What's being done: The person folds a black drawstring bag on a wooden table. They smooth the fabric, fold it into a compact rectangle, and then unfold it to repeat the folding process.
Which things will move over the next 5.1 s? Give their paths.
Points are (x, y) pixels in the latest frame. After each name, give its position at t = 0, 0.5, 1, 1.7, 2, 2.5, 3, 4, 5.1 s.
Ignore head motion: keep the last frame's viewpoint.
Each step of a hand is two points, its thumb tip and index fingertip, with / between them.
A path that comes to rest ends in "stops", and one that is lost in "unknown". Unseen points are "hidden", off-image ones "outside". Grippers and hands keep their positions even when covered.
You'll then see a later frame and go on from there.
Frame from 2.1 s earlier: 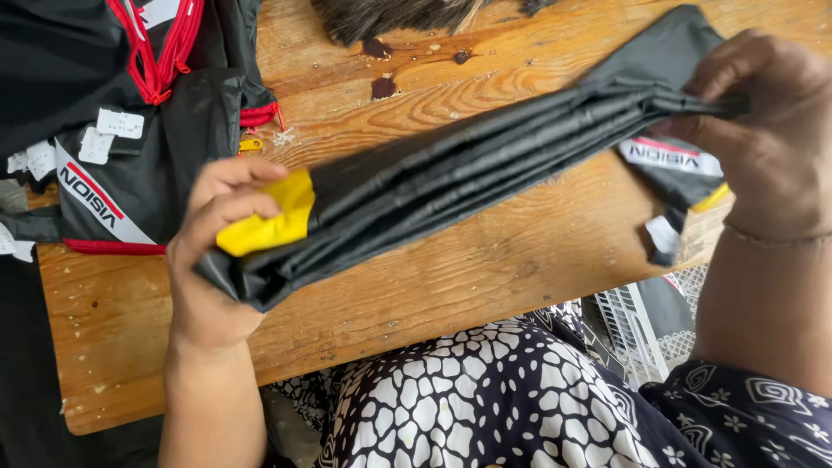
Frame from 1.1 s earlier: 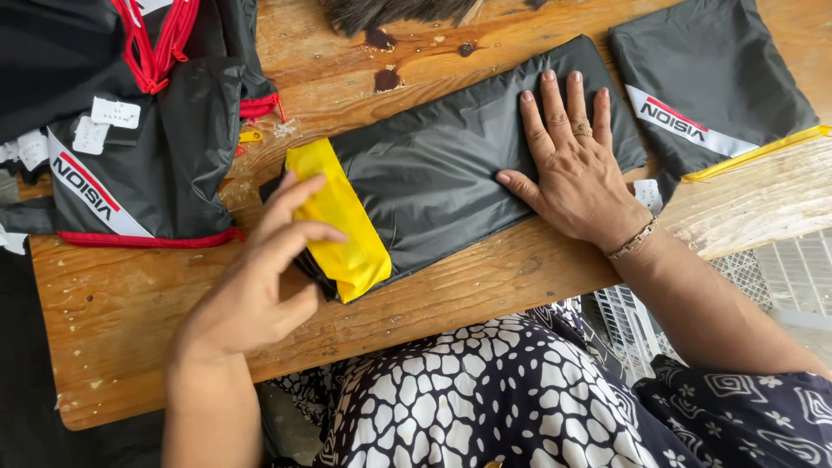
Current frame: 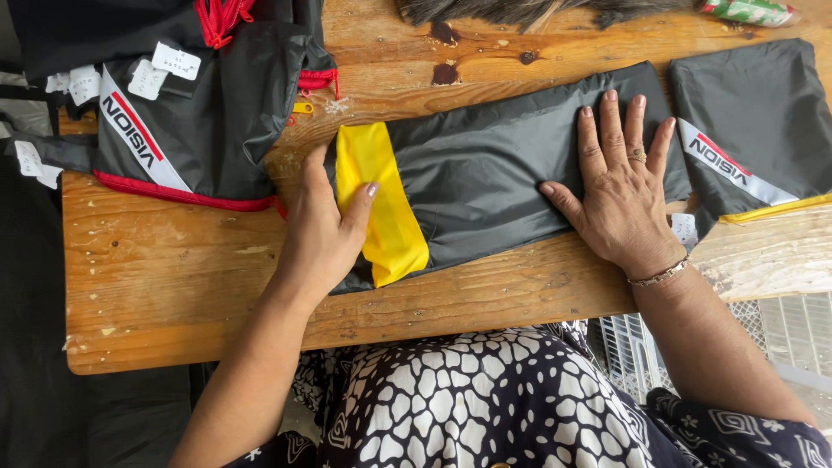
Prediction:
black folded fabric bag with yellow band: (501, 178) (503, 176) (509, 174) (519, 174) (534, 174) (523, 184) (529, 183) (540, 176) (528, 174)
left hand: (368, 186)/(328, 143) (373, 194)/(306, 141) (392, 194)/(317, 154) (402, 214)/(335, 172) (401, 236)/(351, 143) (440, 282)/(438, 159) (486, 308)/(452, 214) (507, 210)/(486, 193) (462, 175)/(489, 114)
right hand: (543, 187)/(586, 109) (414, 304)/(418, 221) (416, 291)/(418, 218) (427, 294)/(440, 222) (474, 275)/(469, 242) (531, 282)/(507, 248) (562, 285)/(553, 274) (610, 237)/(576, 226) (563, 205)/(555, 164)

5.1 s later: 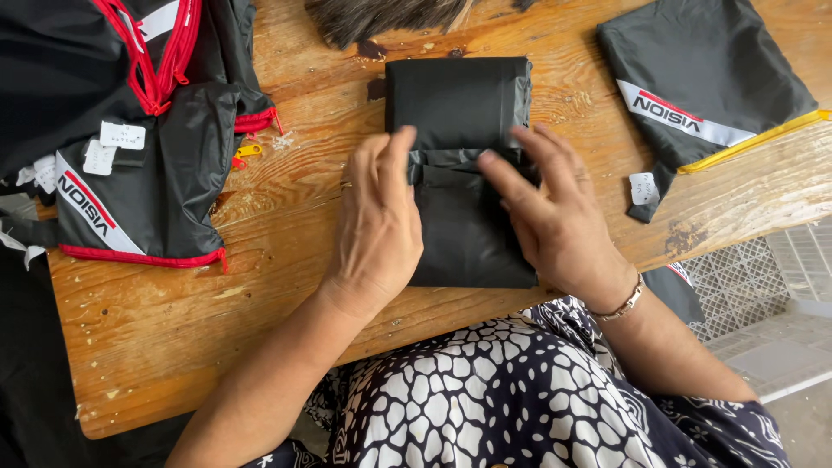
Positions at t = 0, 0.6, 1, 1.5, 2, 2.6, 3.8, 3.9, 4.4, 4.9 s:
black folded fabric bag with yellow band: (462, 172) (460, 169) (456, 167) (463, 215) (463, 213) (491, 193) (480, 179) (472, 187) (469, 186) (466, 195)
left hand: (402, 185)/(408, 124) (412, 186)/(447, 177) (419, 180)/(449, 175) (412, 219)/(447, 229) (427, 230)/(442, 222) (475, 264)/(448, 200) (449, 225)/(401, 194) (435, 210)/(404, 199) (431, 194)/(411, 204) (436, 202)/(398, 189)
right hand: (505, 194)/(483, 157) (510, 191)/(477, 175) (494, 280)/(465, 213) (514, 303)/(498, 239) (532, 198)/(520, 199) (579, 157)/(556, 169) (502, 202)/(518, 189) (509, 187)/(519, 188) (516, 147)/(550, 150) (454, 128)/(472, 139)

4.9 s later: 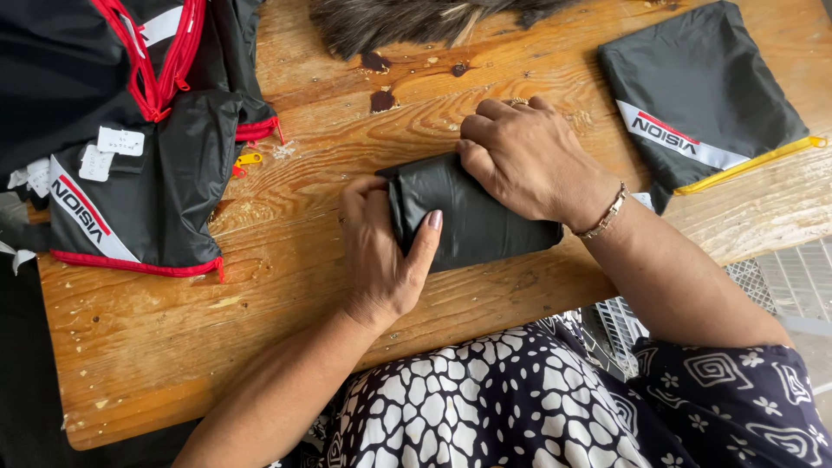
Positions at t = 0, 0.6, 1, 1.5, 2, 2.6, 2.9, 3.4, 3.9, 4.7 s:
black folded fabric bag with yellow band: (468, 211) (460, 210) (459, 210) (475, 217) (447, 120) (446, 172) (447, 167) (456, 156) (453, 159) (453, 171)
left hand: (439, 219)/(401, 203) (419, 188)/(381, 187) (420, 192)/(365, 166) (444, 206)/(399, 156) (463, 198)/(420, 89) (438, 216)/(406, 109) (433, 216)/(395, 127) (452, 253)/(390, 115) (432, 207)/(436, 146) (439, 182)/(456, 154)
right hand: (458, 145)/(475, 154) (436, 139)/(457, 150) (414, 180)/(444, 153) (465, 253)/(457, 182) (466, 197)/(475, 73) (454, 152)/(440, 113) (462, 187)/(448, 97) (486, 214)/(509, 114) (480, 226)/(457, 170) (469, 226)/(467, 166)

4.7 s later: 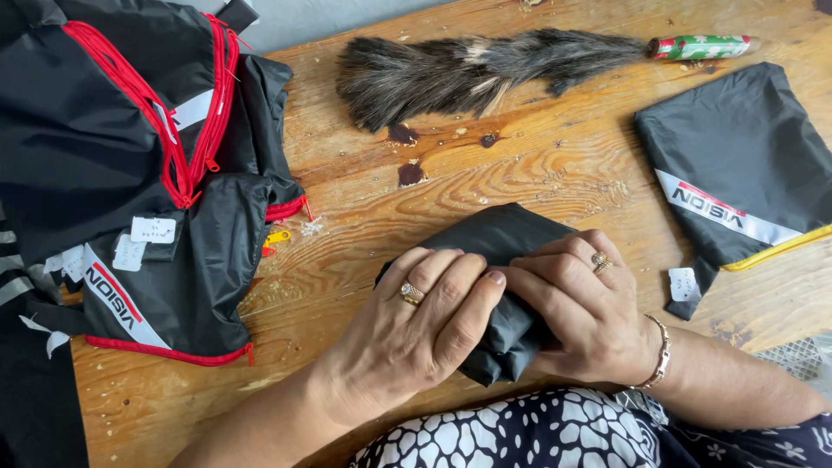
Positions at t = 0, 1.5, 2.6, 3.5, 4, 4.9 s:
black folded fabric bag with yellow band: (491, 286) (488, 256) (470, 265) (466, 271) (462, 266) (463, 263)
left hand: (477, 300)/(496, 279) (471, 299)/(430, 217) (411, 217)/(402, 208) (525, 319)/(465, 210) (499, 304)/(466, 212) (443, 247)/(362, 197)
right hand: (509, 343)/(503, 272) (523, 304)/(528, 200) (518, 197)/(538, 140) (447, 242)/(437, 180) (443, 239)/(439, 172) (459, 232)/(456, 173)

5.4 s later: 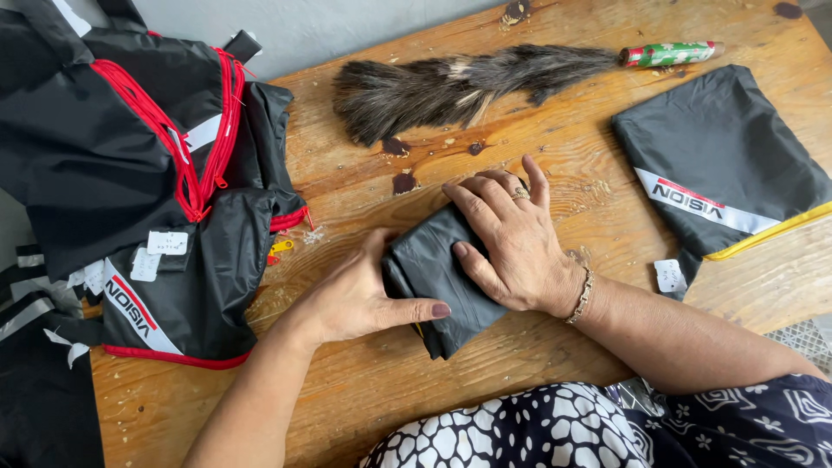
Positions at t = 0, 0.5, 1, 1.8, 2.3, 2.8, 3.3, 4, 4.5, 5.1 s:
black folded fabric bag with yellow band: (455, 270) (458, 247) (456, 261) (451, 273) (453, 224) (455, 228) (449, 215) (447, 251) (449, 309) (452, 293)
left hand: (453, 312)/(408, 236) (395, 221)/(397, 205) (446, 269)/(404, 213) (459, 336)/(400, 223) (449, 294)/(401, 249) (435, 289)/(404, 269) (467, 292)/(399, 221) (451, 293)/(396, 265) (404, 338)/(452, 321) (406, 335)/(451, 291)
right hand: (454, 249)/(442, 188) (455, 251)/(457, 170) (465, 271)/(469, 205) (476, 323)/(472, 234) (485, 276)/(479, 198) (485, 286)/(483, 199) (471, 275)/(483, 186) (468, 287)/(498, 224) (477, 292)/(467, 272) (469, 285)/(469, 250)

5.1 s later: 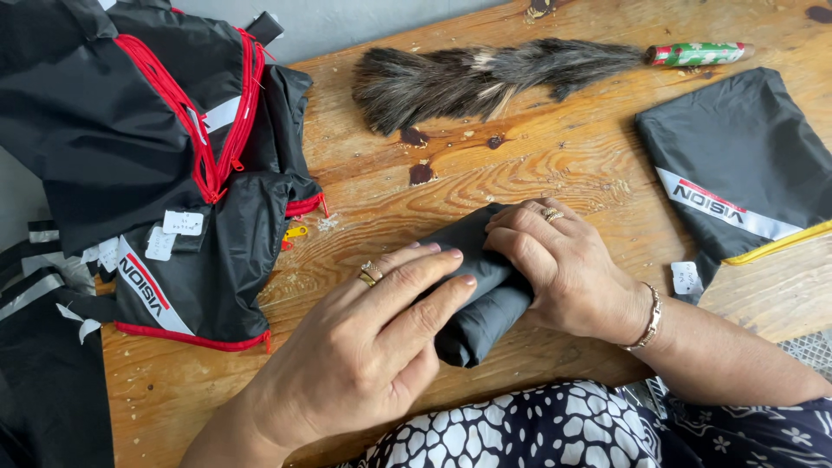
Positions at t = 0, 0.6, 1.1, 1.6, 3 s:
black folded fabric bag with yellow band: (471, 283) (467, 283) (466, 283) (478, 305) (473, 268)
left hand: (425, 323)/(473, 280) (428, 308)/(463, 288) (421, 294)/(459, 287) (470, 327)/(454, 320) (488, 314)/(458, 287)
right hand: (485, 277)/(487, 242) (488, 274)/(484, 243) (485, 274)/(485, 245) (480, 312)/(478, 260) (469, 292)/(504, 253)

